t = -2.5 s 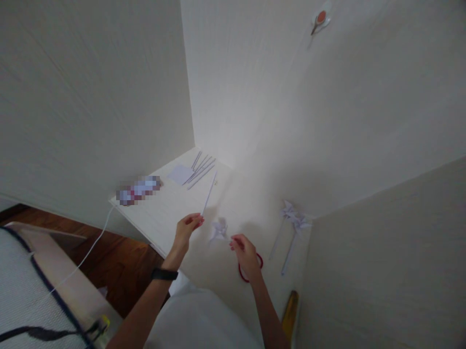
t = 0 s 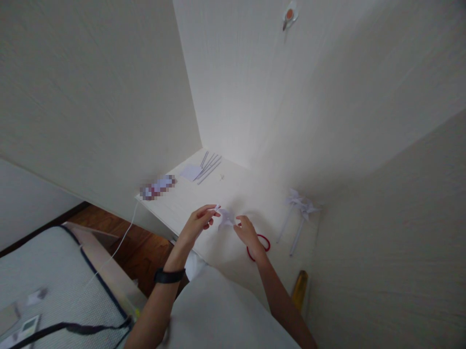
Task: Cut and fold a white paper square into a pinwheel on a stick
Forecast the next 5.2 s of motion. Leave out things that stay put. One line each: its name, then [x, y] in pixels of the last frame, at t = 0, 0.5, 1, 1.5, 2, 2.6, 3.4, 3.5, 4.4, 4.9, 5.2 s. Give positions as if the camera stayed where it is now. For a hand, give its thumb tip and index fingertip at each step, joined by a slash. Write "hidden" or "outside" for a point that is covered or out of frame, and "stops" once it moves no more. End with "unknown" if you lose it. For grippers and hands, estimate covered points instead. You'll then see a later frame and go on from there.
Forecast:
rolled white paper stick: [209, 217] [210, 219] [210, 219] [211, 220] [210, 222] [210, 219] [189, 233] [189, 235] [198, 239] stops
white paper pinwheel head: [226, 218] [226, 218] [226, 220] [227, 221] [227, 220] [231, 215] [229, 208] [227, 212] [222, 217] stops
left hand: [218, 210]/[219, 207] [218, 212]/[219, 210] [218, 212]/[219, 210] [219, 213]/[221, 211] [218, 214]/[219, 213] [218, 211]/[219, 209] [201, 212]/[198, 210] [200, 214]/[197, 212] [208, 221]/[201, 220] stops
right hand: [231, 222]/[233, 216] [223, 233]/[224, 222] [227, 227]/[229, 219] [230, 226]/[233, 219] [228, 222]/[232, 216] [233, 210]/[237, 205] [232, 203]/[236, 208] [229, 206]/[234, 212] [226, 212]/[231, 221] stops

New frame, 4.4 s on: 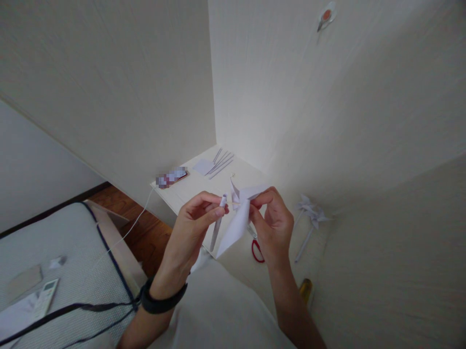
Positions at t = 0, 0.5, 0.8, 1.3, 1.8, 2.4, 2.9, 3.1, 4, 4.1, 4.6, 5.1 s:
rolled white paper stick: [217, 224] [218, 223] [217, 223] [217, 223] [218, 223] [218, 226] [219, 227] [219, 228] [228, 231] [229, 232] [232, 233] [228, 236]
white paper pinwheel head: [241, 207] hidden hidden hidden hidden hidden hidden hidden hidden hidden hidden [256, 166]
left hand: [228, 208]/[220, 207] [229, 206]/[223, 207] [229, 205]/[222, 203] [230, 205]/[223, 203] [229, 205]/[221, 206] [232, 208]/[223, 208] [232, 208]/[225, 208] [233, 209]/[224, 208] [234, 215]/[228, 212] [234, 216]/[229, 210] [238, 220]/[236, 207] [237, 214]/[236, 204]
right hand: [245, 202]/[250, 212] [246, 203]/[249, 212] [247, 203]/[250, 214] [245, 205]/[251, 215] [245, 207]/[251, 216] [246, 207]/[251, 217] [245, 209]/[250, 219] [245, 208]/[249, 218] [242, 208]/[246, 219] [242, 208]/[247, 219] [249, 203]/[252, 212] [259, 196]/[259, 203]

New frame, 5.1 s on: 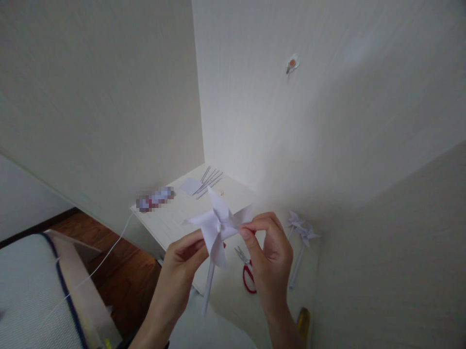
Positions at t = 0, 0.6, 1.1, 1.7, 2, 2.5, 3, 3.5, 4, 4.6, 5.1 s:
rolled white paper stick: [210, 274] [210, 278] [224, 279] [221, 274] [226, 268] [229, 266] [229, 267] [217, 235] [228, 212] [214, 230] [209, 236]
white paper pinwheel head: [220, 226] [230, 227] [241, 229] [238, 221] [233, 211] [236, 212] [236, 211] [212, 184] [226, 167] [202, 178] [194, 186]
left hand: [221, 246]/[220, 234] [227, 247]/[227, 237] [237, 253]/[239, 239] [240, 250]/[236, 263] [238, 244]/[236, 252] [243, 243]/[239, 253] [243, 245]/[242, 244] [223, 218]/[224, 214] [214, 199]/[214, 185] [172, 190]/[170, 177] [169, 193]/[167, 181]
right hand: [242, 226]/[241, 235] [244, 222]/[245, 211] [252, 218]/[250, 221] [254, 217]/[255, 211] [231, 231]/[231, 229] [230, 230]/[233, 228] [233, 232]/[230, 231] [214, 239]/[216, 231] [223, 227]/[217, 243] [208, 243]/[205, 262] [203, 249]/[200, 267]

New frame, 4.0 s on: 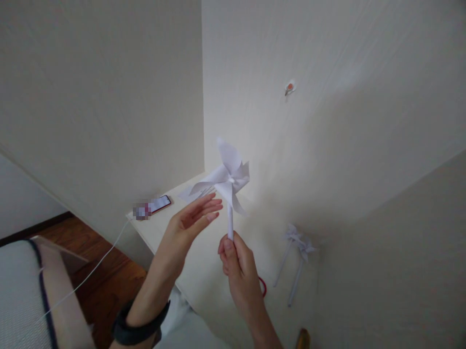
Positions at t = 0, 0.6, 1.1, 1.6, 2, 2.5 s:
rolled white paper stick: [230, 224] [216, 242] [210, 248] [210, 248] [214, 251] [221, 235]
white paper pinwheel head: [229, 179] [207, 189] [199, 197] [200, 197] [202, 200] [206, 187]
left hand: [218, 211]/[217, 196] [180, 201]/[179, 189] [176, 204]/[176, 192] [179, 206]/[175, 193] [174, 217]/[169, 200] [193, 224]/[189, 212]
right hand: [225, 239]/[218, 255] [210, 255]/[205, 275] [204, 261]/[201, 280] [204, 261]/[199, 281] [207, 258]/[202, 275] [215, 255]/[207, 265]

